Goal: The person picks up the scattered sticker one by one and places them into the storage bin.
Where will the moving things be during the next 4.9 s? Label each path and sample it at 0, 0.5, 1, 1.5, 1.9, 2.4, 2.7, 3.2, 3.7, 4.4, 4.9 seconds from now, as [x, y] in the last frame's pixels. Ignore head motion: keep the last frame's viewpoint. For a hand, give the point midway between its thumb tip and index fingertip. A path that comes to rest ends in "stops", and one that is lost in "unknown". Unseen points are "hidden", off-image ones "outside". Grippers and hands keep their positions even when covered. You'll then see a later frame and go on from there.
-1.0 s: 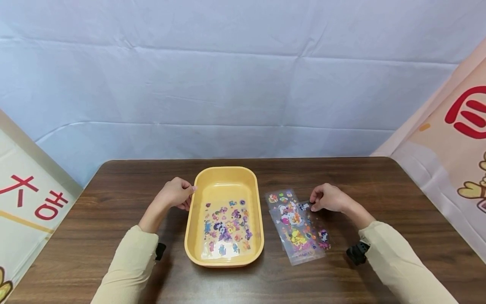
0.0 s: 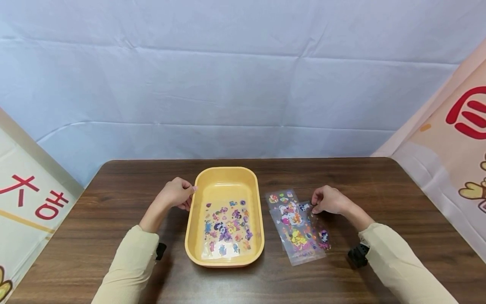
right hand: [319, 208] [319, 208] [321, 208] [321, 208] [322, 206] [318, 205] [313, 203] stops

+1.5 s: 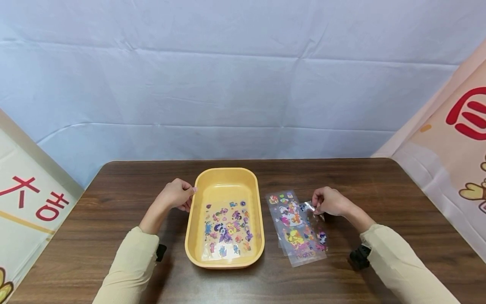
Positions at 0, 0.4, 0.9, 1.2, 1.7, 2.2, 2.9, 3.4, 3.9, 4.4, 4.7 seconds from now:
right hand: [321, 208] [322, 207] [318, 206] [313, 204] [309, 203] [309, 205] stops

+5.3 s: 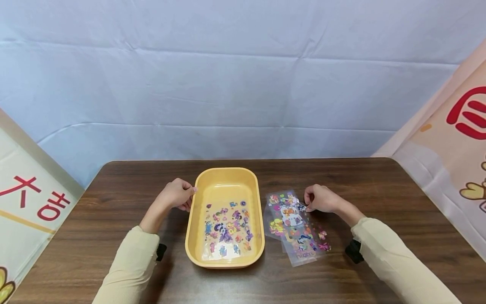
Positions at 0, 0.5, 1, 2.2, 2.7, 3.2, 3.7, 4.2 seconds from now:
pair of clear sticker sheets with yellow and pink ponies: [296, 224] [296, 223] [296, 224] [297, 223] [298, 223] [301, 222] [302, 219] [300, 212]
right hand: [312, 207] [312, 206] [311, 207] [315, 204] [314, 199] [317, 199] [317, 194] [319, 186]

